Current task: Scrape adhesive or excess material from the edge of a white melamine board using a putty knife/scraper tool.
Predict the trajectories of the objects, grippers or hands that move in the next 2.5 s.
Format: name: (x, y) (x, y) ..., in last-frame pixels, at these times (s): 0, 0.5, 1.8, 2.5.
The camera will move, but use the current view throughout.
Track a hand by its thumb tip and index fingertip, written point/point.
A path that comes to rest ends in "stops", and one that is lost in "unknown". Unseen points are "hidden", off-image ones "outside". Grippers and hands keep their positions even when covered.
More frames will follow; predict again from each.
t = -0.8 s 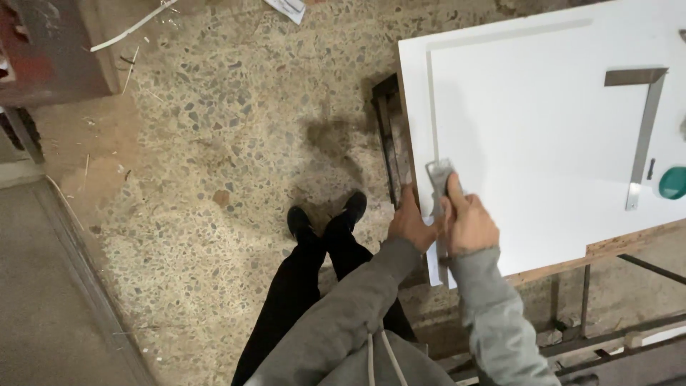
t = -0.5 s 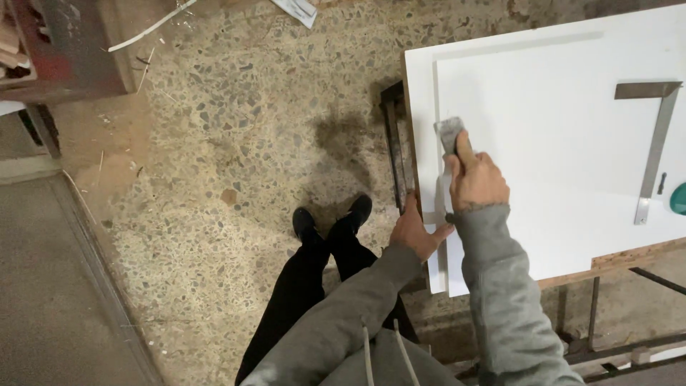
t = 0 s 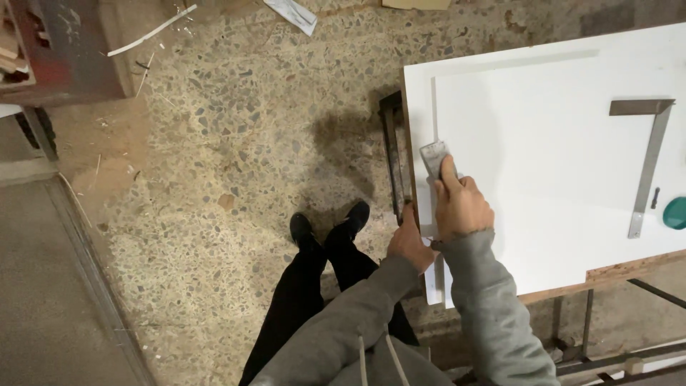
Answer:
metal scraper with dark handle: (437, 165) (443, 110) (457, 146) (433, 69)
left hand: (448, 240)/(415, 202) (447, 238)/(410, 202) (424, 81)/(418, 53) (421, 32)/(431, 22)
right hand: (437, 179)/(447, 151) (442, 134)/(451, 110) (445, 158)/(468, 143) (414, 81)/(444, 78)

